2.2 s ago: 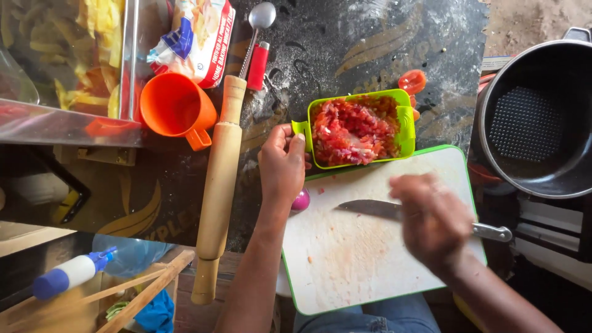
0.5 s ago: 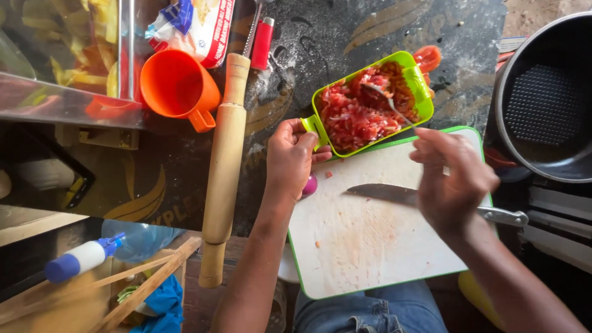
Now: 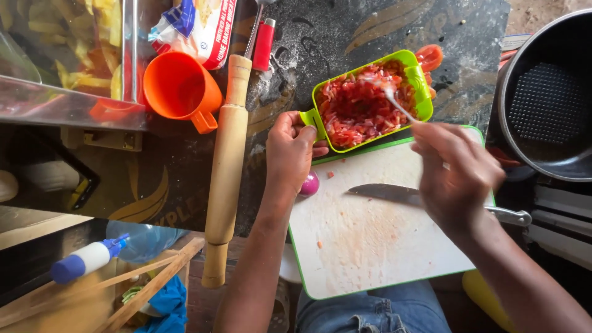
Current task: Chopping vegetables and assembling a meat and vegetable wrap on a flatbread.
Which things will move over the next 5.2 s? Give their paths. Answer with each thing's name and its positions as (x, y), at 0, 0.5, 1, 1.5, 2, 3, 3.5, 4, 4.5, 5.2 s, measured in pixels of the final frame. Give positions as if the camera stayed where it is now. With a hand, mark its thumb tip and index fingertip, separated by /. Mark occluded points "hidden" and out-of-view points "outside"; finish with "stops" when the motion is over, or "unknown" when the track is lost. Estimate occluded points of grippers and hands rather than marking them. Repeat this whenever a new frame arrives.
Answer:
green container of chopped tomato and onion: (370, 103) (370, 101) (370, 105) (364, 103) (359, 97) (359, 102) (373, 121) (370, 117) (372, 104) (370, 105)
metal fork: (401, 109) (347, 124) (399, 124) (377, 119) (395, 106) (369, 117) (415, 126) (412, 143) (408, 127) (389, 130)
left hand: (309, 129)/(311, 118) (308, 129)/(309, 119) (308, 128)/(309, 118) (303, 124)/(308, 112) (296, 112)/(301, 101) (293, 105)/(299, 94) (311, 111)/(298, 96) (412, 84)/(433, 85) (437, 67)/(434, 57) (306, 154)/(306, 145)
right hand: (415, 134)/(412, 128) (376, 157)/(357, 150) (425, 136)/(415, 132) (406, 145)/(400, 140) (418, 137)/(413, 131) (398, 129)/(391, 126) (432, 133)/(428, 128) (421, 169)/(421, 159) (424, 157)/(418, 146) (405, 158)/(396, 152)

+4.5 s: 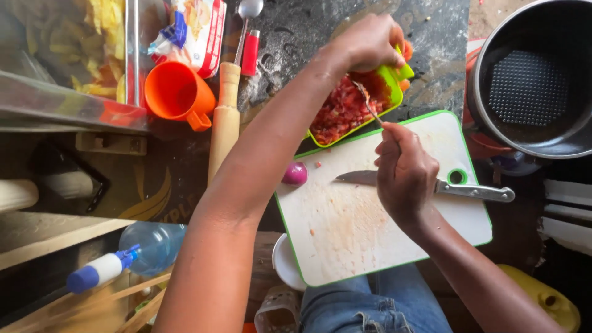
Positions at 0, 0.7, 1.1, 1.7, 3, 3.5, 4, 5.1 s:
green container of chopped tomato and onion: (352, 102) (345, 89) stops
metal fork: (372, 110) (355, 113) (344, 125) (352, 113) (362, 119) (362, 119) hidden hidden
kitchen knife: (427, 185) (427, 185) (427, 185) (427, 185) (415, 164) (351, 173) stops
peeled red onion: (294, 174) (294, 174) (294, 174) (294, 174) (300, 141) (280, 146) (260, 152) (260, 152)
left hand: (404, 63)/(402, 54) (288, 146)/(288, 137) (283, 141)/(284, 132) (294, 167)/(294, 160) (308, 144)/(301, 127) (294, 148)/(264, 129) outside/(38, 303) outside
right hand: (392, 137)/(387, 129) (374, 140)/(367, 136) (377, 139)/(368, 138) (376, 126)/(374, 121) (446, 182)/(447, 168) (384, 169)/(389, 155) (72, 293)/(44, 277) unknown

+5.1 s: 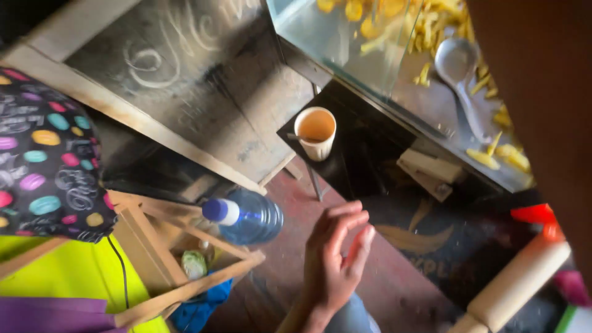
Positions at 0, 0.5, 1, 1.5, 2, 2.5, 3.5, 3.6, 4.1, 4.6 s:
plate with a stack of flatbreads: hidden hidden (508, 11) (530, 79) (408, 223) (419, 230) (424, 227) (417, 222) stops
clear plastic wrap: hidden hidden hidden (518, 88) (409, 245) (423, 233) (432, 214) (438, 209) (528, 292) (538, 322)
single round flatbread: hidden hidden hidden hidden hidden hidden (423, 233) (423, 233) outside outside
left hand: (368, 224)/(368, 212) (400, 213)/(400, 205) (427, 172)/(434, 156) (362, 28)/(421, 15) (329, 232)/(334, 203) (384, 249)/(365, 226) (363, 235)/(364, 227) (354, 244)/(341, 235) outside (563, 310)/(552, 274)

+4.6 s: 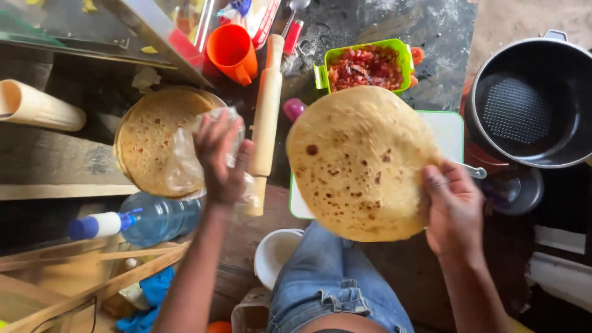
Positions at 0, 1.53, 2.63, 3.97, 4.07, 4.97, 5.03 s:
kitchen knife: (470, 170) outside outside (579, 293) (520, 277) (385, 181) (375, 180)
clear plastic wrap: (204, 162) hidden hidden (159, 137) stops
sausage: hidden hidden outside outside outside (353, 154) (353, 155)
left hand: (251, 145)/(242, 124) outside outside outside outside (349, 149)/(346, 149) (348, 150)/(346, 150)
right hand: (428, 173)/(431, 162) outside outside outside outside (391, 221)/(398, 194) (379, 217)/(385, 192)

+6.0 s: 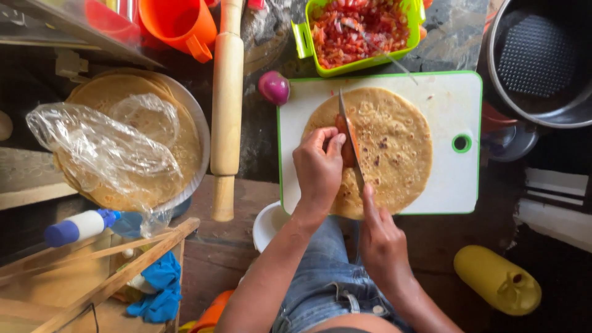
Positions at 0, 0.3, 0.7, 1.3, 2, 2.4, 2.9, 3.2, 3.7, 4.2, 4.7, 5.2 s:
kitchen knife: (356, 162) (357, 171) (370, 183) (440, 192) outside outside outside outside (492, 252) (445, 206) (378, 201) (377, 191)
sausage: (345, 141) (344, 136) (337, 140) (345, 129) hidden hidden hidden (353, 132) stops
sausage: outside outside outside outside outside outside outside outside (391, 194) (366, 179) (363, 184) (363, 183)
left hand: (340, 136)/(338, 135) (354, 138)/(334, 130) (342, 154)/(337, 127) (353, 158)/(346, 130) outside outside outside outside (400, 206)/(390, 197) (360, 184)/(357, 176) (359, 181)/(356, 176) (355, 179)/(353, 176)
right hand: (367, 218)/(368, 189) (373, 224)/(374, 193) (392, 223)/(383, 194) (439, 244)/(441, 207) outside outside outside outside (539, 273)/(504, 238) (466, 263)/(470, 223) (386, 251)/(393, 226) (384, 242)/(390, 219)

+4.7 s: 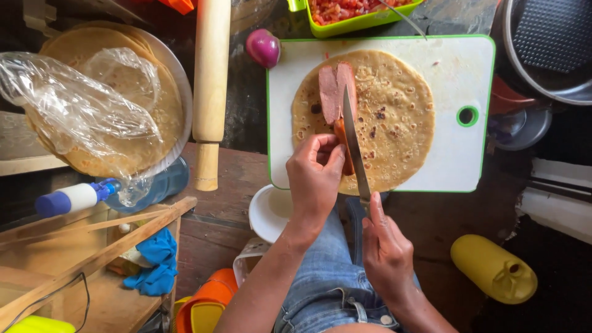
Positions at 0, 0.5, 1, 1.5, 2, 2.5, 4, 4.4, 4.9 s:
green container of chopped tomato and onion: (359, 9) (359, 9) (359, 9) (359, 9) (359, 9) (359, 9) outside (363, 95) (351, 127)
metal fork: (401, 15) (401, 15) (401, 15) (401, 15) (401, 15) (401, 15) outside (409, 139) (386, 174)
kitchen knife: (358, 165) (358, 155) (351, 180) (361, 189) (409, 152) (385, 128) (449, 78) stops
left hand: (341, 145)/(338, 140) (337, 143)/(335, 140) (329, 145)/(330, 140) (325, 145)/(329, 137) (318, 139)/(321, 125) (343, 163)/(331, 136) outside (326, 139)/(335, 148) (312, 174)/(319, 178)
right hand: (367, 222)/(376, 196) (365, 213)/(374, 188) (363, 235)/(369, 210) (372, 238)/(378, 207) (382, 193)/(381, 187) (360, 160)/(360, 175) outside (430, 132)/(407, 130) (405, 174)/(389, 168)

